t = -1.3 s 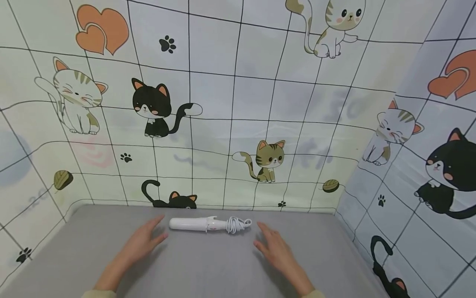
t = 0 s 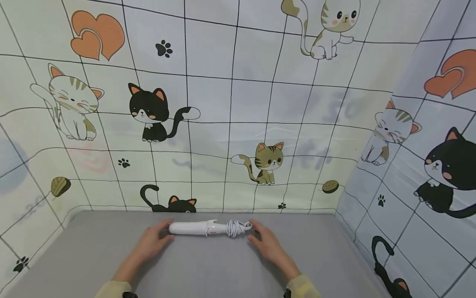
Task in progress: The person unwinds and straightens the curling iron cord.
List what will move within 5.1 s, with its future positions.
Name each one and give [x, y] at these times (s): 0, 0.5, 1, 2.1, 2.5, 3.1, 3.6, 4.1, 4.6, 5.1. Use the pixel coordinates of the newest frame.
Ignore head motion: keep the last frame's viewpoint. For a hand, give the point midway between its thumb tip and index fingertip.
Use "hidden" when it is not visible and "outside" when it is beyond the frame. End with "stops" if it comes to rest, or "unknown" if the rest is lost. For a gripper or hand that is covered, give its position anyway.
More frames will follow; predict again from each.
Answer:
white curling iron with cord: [208, 228] [208, 228] [209, 228] [210, 232] [210, 232] [213, 231] [212, 235] [213, 234] [213, 236] [214, 238]
left hand: [176, 228] [177, 228] [178, 228] [179, 231] [179, 231] [180, 230] [181, 233] [184, 234] [187, 238] [188, 239]
right hand: [252, 229] [251, 227] [250, 226] [253, 232] [255, 232] [260, 233] [261, 236] [262, 231] stops

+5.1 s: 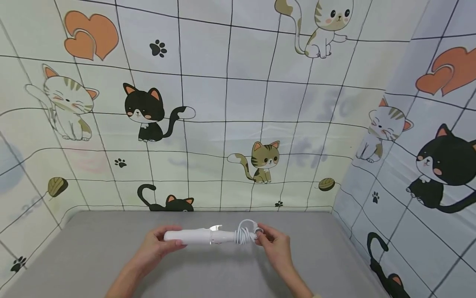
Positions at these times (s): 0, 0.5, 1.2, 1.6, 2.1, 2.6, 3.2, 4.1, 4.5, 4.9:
white curling iron with cord: [211, 237] [210, 238] [208, 238] [207, 242] [205, 243] [198, 235] [197, 234] [199, 239] [199, 238] [199, 244]
left hand: [185, 239] [185, 239] [182, 240] [181, 242] [179, 243] [173, 239] stops
right hand: [260, 230] [260, 231] [266, 227] [260, 229] [260, 231] [261, 239] [265, 245] [259, 254] [253, 258] [253, 258]

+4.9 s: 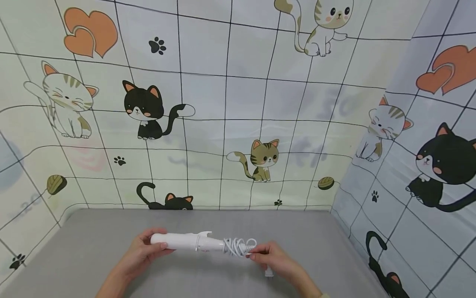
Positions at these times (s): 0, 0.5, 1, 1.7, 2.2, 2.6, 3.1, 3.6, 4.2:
white curling iron with cord: [198, 243] [198, 248] [194, 246] [192, 245] [192, 244] [191, 243] [186, 242] [183, 243] [181, 242]
left hand: [170, 240] [170, 244] [166, 245] [165, 245] [165, 243] [163, 243] [158, 242] [154, 244] [152, 243]
right hand: [252, 257] [257, 243] [266, 242] [261, 252] [253, 259] [248, 264] [257, 253] [264, 246] [277, 240]

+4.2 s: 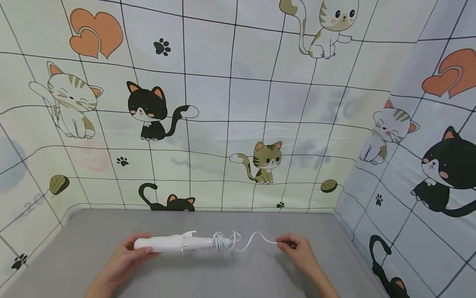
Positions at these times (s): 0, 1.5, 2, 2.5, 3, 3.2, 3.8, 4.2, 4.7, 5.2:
white curling iron with cord: [183, 243] [179, 245] [176, 244] [175, 244] [176, 244] [176, 245] [176, 246] [175, 246] [175, 251] [169, 244]
left hand: [155, 244] [149, 246] [145, 246] [143, 246] [146, 245] [145, 246] [144, 246] [145, 247] [144, 250] [138, 246]
right hand: [280, 242] [262, 242] [268, 247] [277, 243] [265, 235] [254, 235] [239, 244] [241, 254] [251, 247] [263, 242]

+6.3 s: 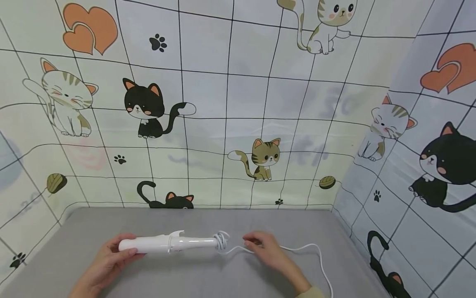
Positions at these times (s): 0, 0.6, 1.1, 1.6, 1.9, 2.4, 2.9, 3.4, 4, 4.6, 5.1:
white curling iron with cord: [170, 243] [170, 244] [168, 246] [168, 248] [168, 252] [161, 244] [161, 241] [162, 244] [163, 246] [158, 248] [156, 247]
left hand: [138, 246] [137, 245] [136, 246] [136, 248] [134, 250] [128, 246] unknown
right hand: [246, 241] [236, 252] [240, 252] [246, 243] [253, 234] [266, 231] [263, 233] [251, 230] [236, 251] [239, 257] [241, 247]

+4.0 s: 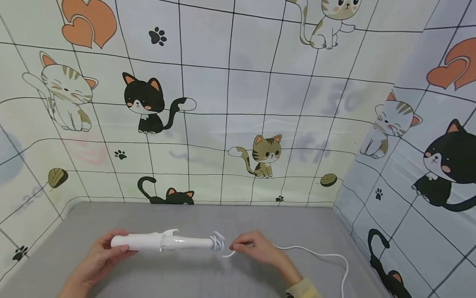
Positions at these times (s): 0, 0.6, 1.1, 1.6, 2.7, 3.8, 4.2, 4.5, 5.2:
white curling iron with cord: [163, 242] [158, 244] [156, 243] [154, 246] [155, 247] [156, 251] [143, 242] [144, 244] [144, 240]
left hand: [130, 241] [125, 243] [124, 244] [121, 247] [123, 248] [126, 249] [109, 247] [109, 247] [107, 243]
right hand: [236, 248] [239, 254] [241, 244] [244, 235] [256, 223] [256, 222] [272, 215] [266, 223] [244, 230]

